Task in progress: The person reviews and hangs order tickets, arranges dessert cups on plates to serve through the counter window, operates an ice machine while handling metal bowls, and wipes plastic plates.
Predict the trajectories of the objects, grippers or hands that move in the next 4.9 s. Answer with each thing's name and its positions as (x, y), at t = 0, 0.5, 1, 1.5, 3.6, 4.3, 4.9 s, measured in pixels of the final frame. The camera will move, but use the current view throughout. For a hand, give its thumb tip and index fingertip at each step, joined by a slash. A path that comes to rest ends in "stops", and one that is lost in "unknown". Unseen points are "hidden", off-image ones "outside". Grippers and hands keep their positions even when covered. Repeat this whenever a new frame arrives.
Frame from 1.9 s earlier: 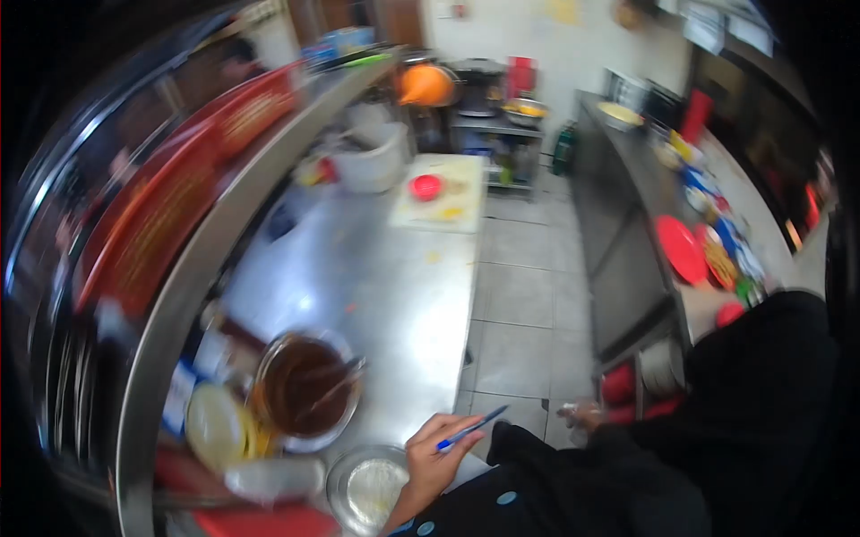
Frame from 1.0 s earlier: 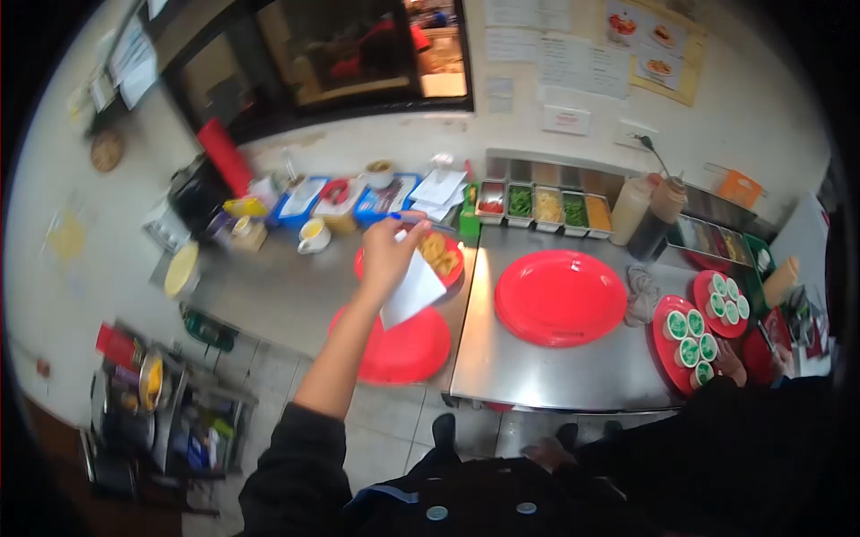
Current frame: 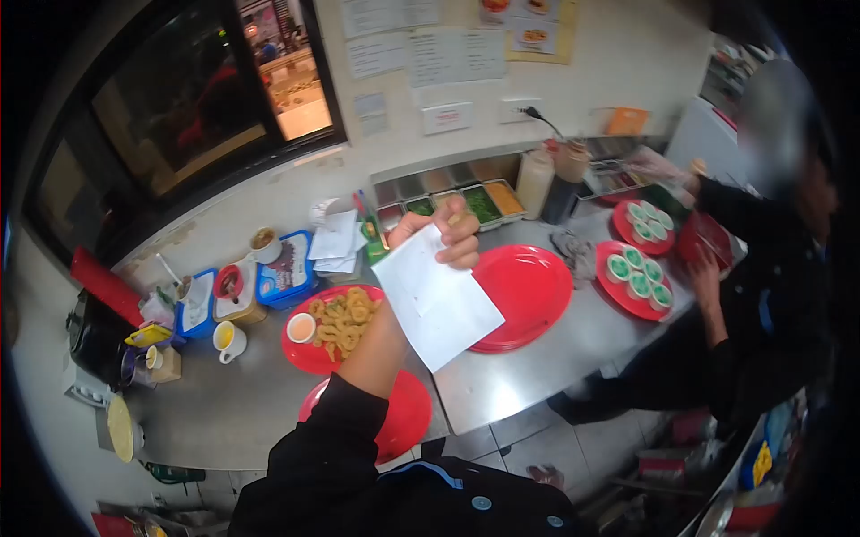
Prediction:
white paper order slip: (437, 298) (655, 388) (669, 120) (306, 129) hidden hidden (784, 369)
left hand: (432, 212)/(458, 207) (681, 349)/(676, 339) (583, 70)/outside (302, 129)/(293, 111) (318, 212)/(314, 205) (270, 166)/(253, 162) (777, 360)/(785, 348)
right hand: (528, 470)/(532, 463) (556, 515)/(563, 508) (633, 396)/(639, 390) (628, 409)/(633, 406) (578, 496)/(583, 500) unknown

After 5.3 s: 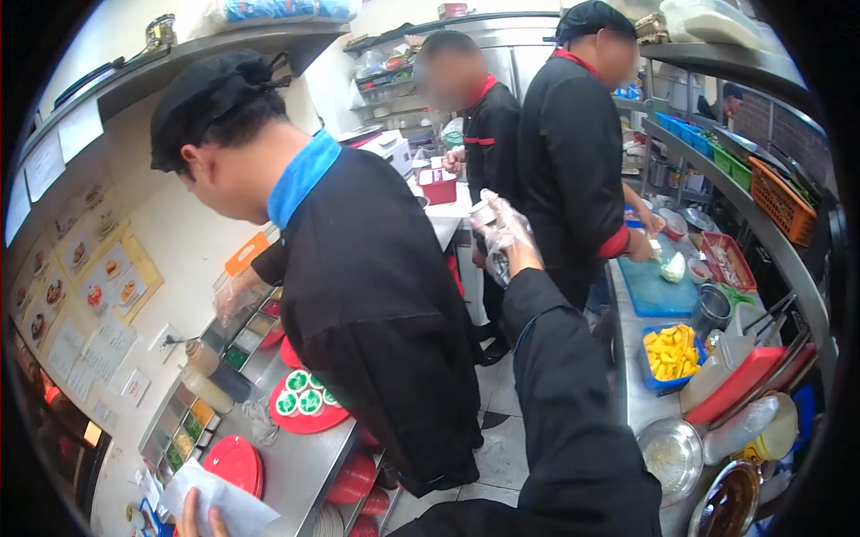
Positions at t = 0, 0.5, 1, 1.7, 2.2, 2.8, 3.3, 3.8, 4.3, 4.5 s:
white paper order slip: (222, 499) (198, 490) (185, 500) outside outside (99, 482) (141, 493) stops
long printed receipt: (139, 481) (139, 481) (139, 481) (139, 481) (139, 481) (126, 467) (163, 485) (139, 481) (62, 355) (53, 356)
left hand: (215, 508)/(191, 490) (194, 492)/(174, 477) (179, 510)/(162, 493) outside outside (99, 484)/(92, 477) (134, 487)/(117, 478) (129, 476)/(127, 463) (50, 366)/(51, 357) (39, 367)/(41, 357)
right hand: (483, 197)/(485, 191) (480, 203)/(479, 205) (472, 233)/(470, 237) (336, 383)/(342, 363) (128, 491)/(137, 492) (123, 473)/(126, 471) (158, 491)/(163, 488) (121, 458)/(118, 444) (62, 351)/(65, 349) (53, 348)/(57, 349)

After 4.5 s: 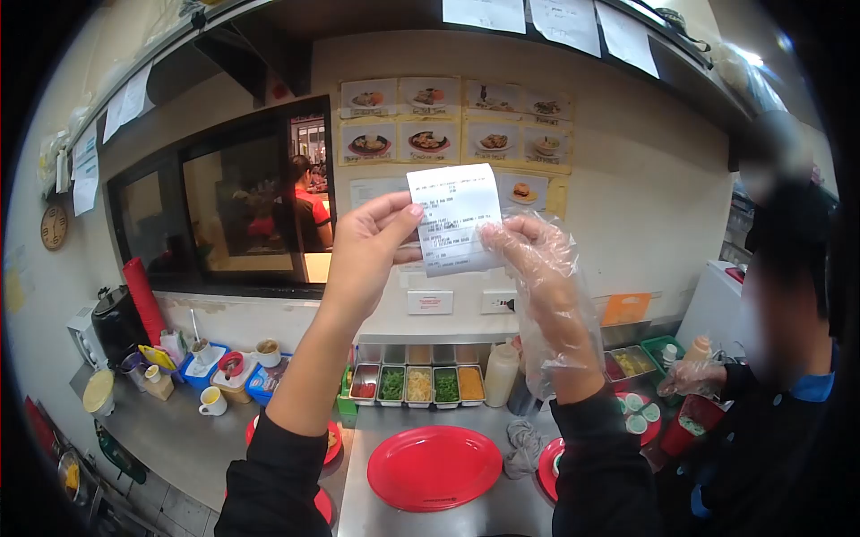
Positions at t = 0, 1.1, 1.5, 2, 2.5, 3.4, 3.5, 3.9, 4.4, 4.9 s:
long printed receipt: (457, 219) (380, 321) (379, 358) (385, 367) hidden hidden hidden hidden hidden hidden
handwritten four-line order ticket: (484, 13) (462, 317) (439, 359) (434, 374) (416, 395) (423, 416) (424, 418) (437, 425) (427, 424) (417, 429)
left hand: (416, 202)/(425, 193) (350, 308)/(350, 289) (359, 346)/(359, 329) (371, 354)/(372, 340) (382, 380)/(378, 360) (338, 391)/(335, 390) (341, 388)/(335, 388) (347, 380)/(344, 388) (343, 396)/(341, 399) (394, 390)/(398, 386)
right hand: (494, 222)/(488, 225) (481, 358)/(478, 356) (457, 393)/(458, 390) (454, 404)/(455, 401) (445, 400)/(447, 393) (431, 405)/(431, 403) (433, 406)/(434, 405) (448, 415)/(448, 412) (439, 413)/(440, 412) (429, 418)/(428, 414)

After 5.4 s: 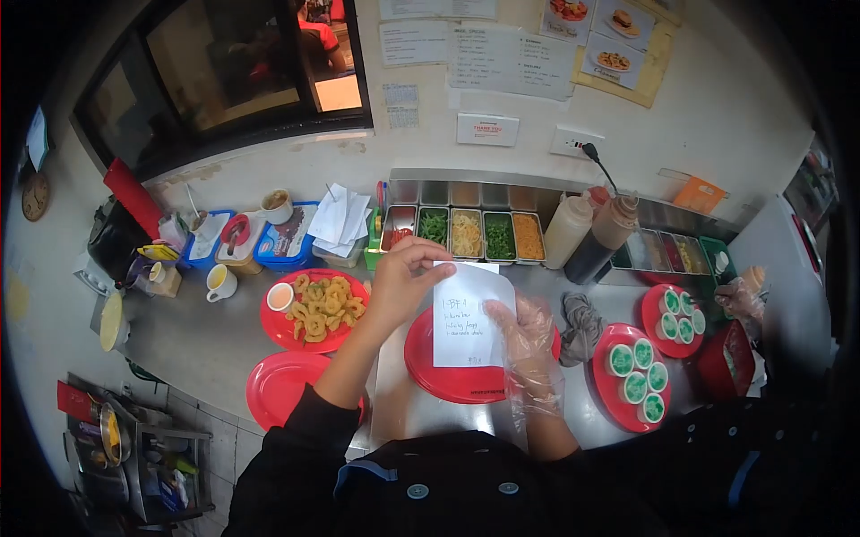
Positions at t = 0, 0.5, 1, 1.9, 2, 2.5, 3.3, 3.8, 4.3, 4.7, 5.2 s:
handwritten four-line order ticket: (472, 315) (499, 165) hidden hidden hidden hidden hidden hidden hidden hidden hidden
left hand: (452, 265)/(446, 249) (425, 189)/(398, 153) (346, 303)/(329, 267) (356, 326)/(348, 302) (363, 334)/(357, 312) (355, 352)/(348, 333) (385, 355)/(381, 335) (400, 392)/(397, 381) (376, 415)/(373, 400) (378, 403)/(378, 389) (373, 409)/(371, 397)
right hand: (488, 302)/(489, 290) (542, 190)/(540, 171) unknown

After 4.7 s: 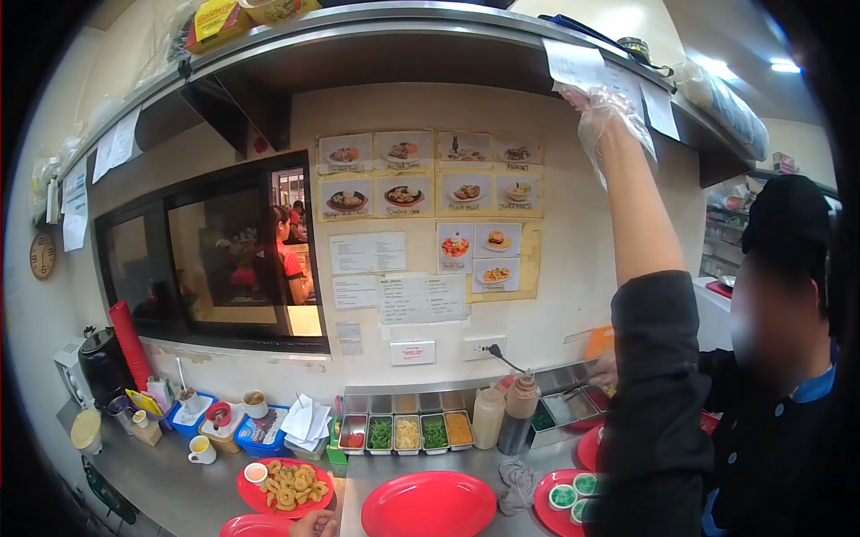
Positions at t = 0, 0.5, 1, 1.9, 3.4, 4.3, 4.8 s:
left hand: (333, 524)/(333, 514) (330, 529)/(328, 522) (332, 533)/(330, 523) (111, 221)/(112, 215) (34, 195)/(34, 185) (108, 166)/(118, 170) (93, 187)/(92, 185)
right hand: (606, 72)/(599, 70) (592, 69)/(591, 68) (583, 51)/(589, 49) (266, 255)/(288, 257) (330, 529)/(343, 523) outside outside

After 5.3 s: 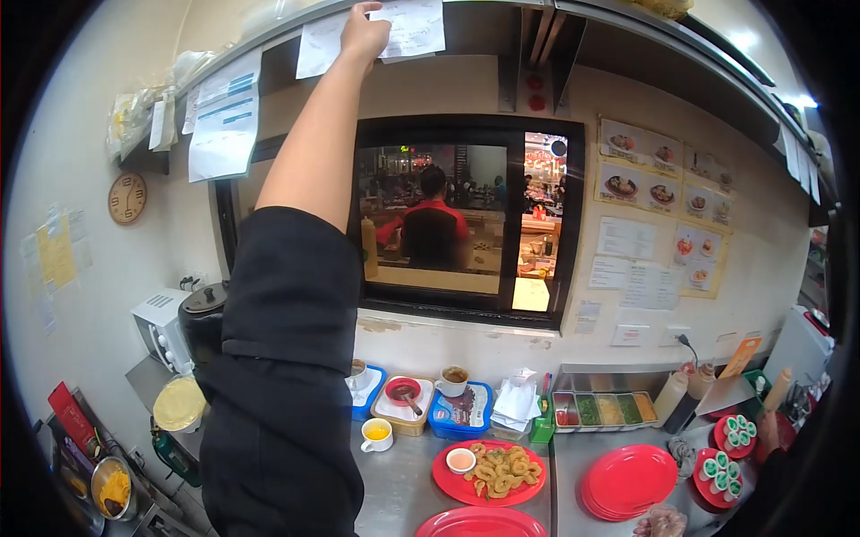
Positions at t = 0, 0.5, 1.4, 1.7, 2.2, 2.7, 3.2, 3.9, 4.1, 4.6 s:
scribbled order ticket with receipt: (410, 28) (505, 220) (525, 347) (490, 373) (476, 381) (499, 377) (530, 337) (521, 336) (523, 335) (516, 400)
small printed receipt: (524, 377) (524, 377) (524, 377) (524, 377) (519, 374) (563, 364) (595, 442) (604, 448) (605, 450) (607, 455)
left hand: (384, 17)/(377, 5) (489, 210)/(511, 197) (517, 351)/(523, 336) (476, 378)/(484, 358) (460, 386)/(469, 363) (488, 383)/(493, 363) (533, 348)/(527, 332) (522, 340)/(521, 327) (527, 339)/(521, 324) (514, 398)/(509, 378)
right hand: (658, 514)/(651, 515) (662, 517)/(655, 516) (611, 475)/(609, 463) (530, 419)/(535, 402) (529, 371)/(528, 380) (564, 368)/(563, 370) (606, 448)/(606, 447) (614, 455)/(614, 457) (616, 456)/(616, 459) (620, 463)/(619, 461)

